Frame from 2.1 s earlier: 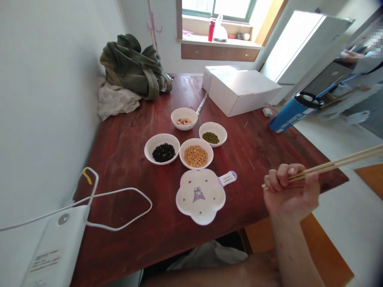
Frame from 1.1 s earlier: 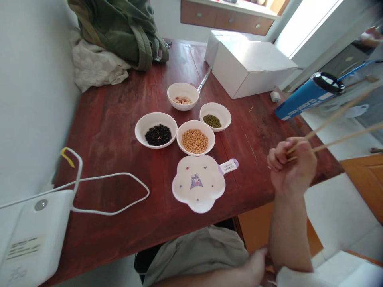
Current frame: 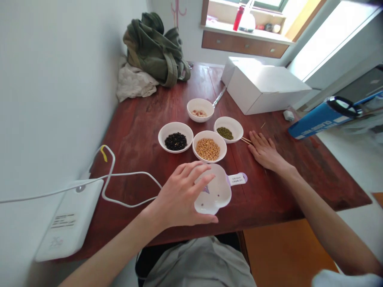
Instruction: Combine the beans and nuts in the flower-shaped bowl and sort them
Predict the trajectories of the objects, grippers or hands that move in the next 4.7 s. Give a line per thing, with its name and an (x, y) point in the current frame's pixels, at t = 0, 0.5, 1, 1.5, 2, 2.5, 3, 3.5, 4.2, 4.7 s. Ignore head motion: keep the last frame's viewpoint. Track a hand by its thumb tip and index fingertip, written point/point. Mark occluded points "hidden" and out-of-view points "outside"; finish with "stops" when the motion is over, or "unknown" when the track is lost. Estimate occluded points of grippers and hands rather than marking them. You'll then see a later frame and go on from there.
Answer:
pair of wooden chopsticks: (249, 143) (259, 148) stops
round white bowl: (200, 110) (200, 109) (204, 95) (226, 156) (223, 172) (214, 170) (213, 171) (213, 176) (229, 166) (217, 122)
pile of peanuts: (199, 113) (199, 112) (201, 100) (221, 160) (220, 171) (213, 173) (210, 180) (208, 198) (208, 198) (209, 188)
left hand: (217, 221)/(215, 179) (217, 215)/(232, 185) (216, 210)/(224, 175) (195, 168)/(202, 163) (194, 166)/(198, 158) (193, 161)/(203, 157) (195, 163)/(205, 158) (192, 166)/(206, 159) (193, 167)/(206, 159) (213, 183)/(214, 168)
right hand: (250, 145)/(250, 133) (206, 106)/(208, 103) (210, 92)/(210, 95) (225, 139)/(227, 142) (225, 156)/(218, 154) (225, 167)/(210, 155) (223, 170)/(209, 157) (222, 177)/(209, 173) (243, 165)/(237, 151) unknown

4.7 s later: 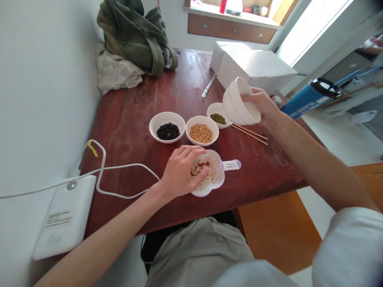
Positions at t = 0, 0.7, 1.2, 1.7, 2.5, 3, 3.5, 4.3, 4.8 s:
round white bowl: (207, 110) (198, 83) (195, 90) (191, 97) stops
left hand: (207, 168)/(207, 154) (207, 189)/(208, 162) (205, 183)/(207, 166) (198, 186)/(197, 173) (192, 174)/(196, 168) (197, 178)/(202, 168) (197, 174)/(200, 164) (203, 177)/(200, 162) (206, 177)/(200, 166)

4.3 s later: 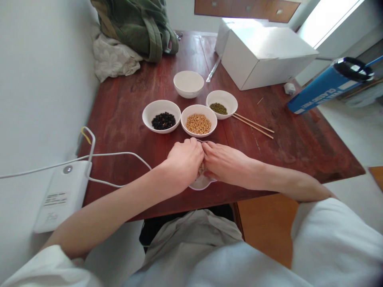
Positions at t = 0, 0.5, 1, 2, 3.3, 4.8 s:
pile of peanuts: (202, 169) (201, 171) (200, 166) (200, 163) stops
left hand: (196, 170)/(195, 154) (199, 171)/(194, 159) (195, 168)/(194, 154) (196, 163)/(194, 159) (190, 162)/(193, 160) (200, 164)/(197, 156)
right hand: (205, 168)/(202, 159) (201, 174)/(199, 158) (202, 169)/(200, 159) (200, 168)/(201, 160) (206, 161)/(204, 159) (206, 164)/(205, 158)

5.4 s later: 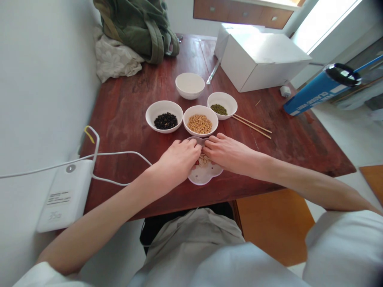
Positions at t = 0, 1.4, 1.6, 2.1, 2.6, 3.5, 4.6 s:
left hand: (194, 163)/(195, 159) (198, 164)/(195, 157) (198, 163)/(195, 158) (193, 163)/(194, 159) (190, 162)/(193, 161) (201, 169)/(197, 154) (204, 164)/(199, 155)
right hand: (209, 155)/(208, 154) (205, 167)/(204, 154) (203, 161)/(204, 157) (206, 159)/(205, 156) (210, 156)/(210, 154) (209, 166)/(206, 154) (205, 164)/(206, 153)

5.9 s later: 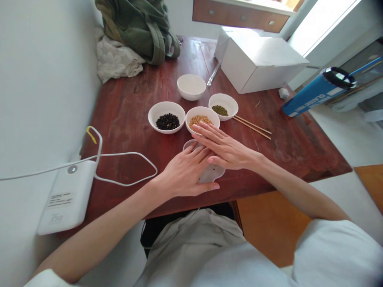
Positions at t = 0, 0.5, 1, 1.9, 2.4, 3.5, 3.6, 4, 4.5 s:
left hand: (220, 186)/(218, 157) (217, 183)/(214, 165) (218, 184)/(216, 165) (217, 168)/(208, 169) (218, 171)/(207, 169) (209, 159)/(212, 157) (209, 159)/(212, 157) (208, 158)/(212, 155) (208, 157)/(211, 153)
right hand: (206, 164)/(193, 134) (202, 169)/(188, 141) (207, 174)/(189, 141) (205, 171)/(190, 142) (206, 171)/(191, 142) (216, 167)/(201, 143) (216, 166)/(202, 143) (220, 161)/(207, 144) (220, 152)/(209, 141)

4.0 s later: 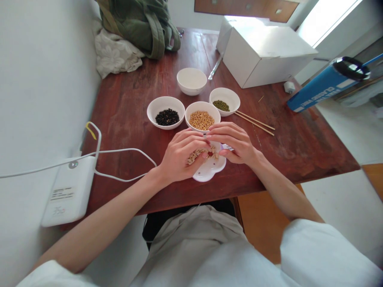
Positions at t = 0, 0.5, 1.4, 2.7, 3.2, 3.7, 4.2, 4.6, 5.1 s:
left hand: (207, 154)/(211, 151) (206, 153)/(210, 149) (199, 147)/(208, 149) (201, 156)/(213, 153) (194, 155)/(209, 150) (185, 141)/(192, 143) (195, 162)/(189, 151) (177, 125)/(177, 127) (154, 121)/(152, 106)
right hand: (219, 157)/(206, 139) (219, 148)/(208, 137) (216, 137)/(210, 137) (220, 123)/(218, 115) (221, 123)/(218, 117) (224, 128)/(218, 127) (211, 160)/(208, 148) (208, 158)/(210, 146) (180, 105)/(183, 102)

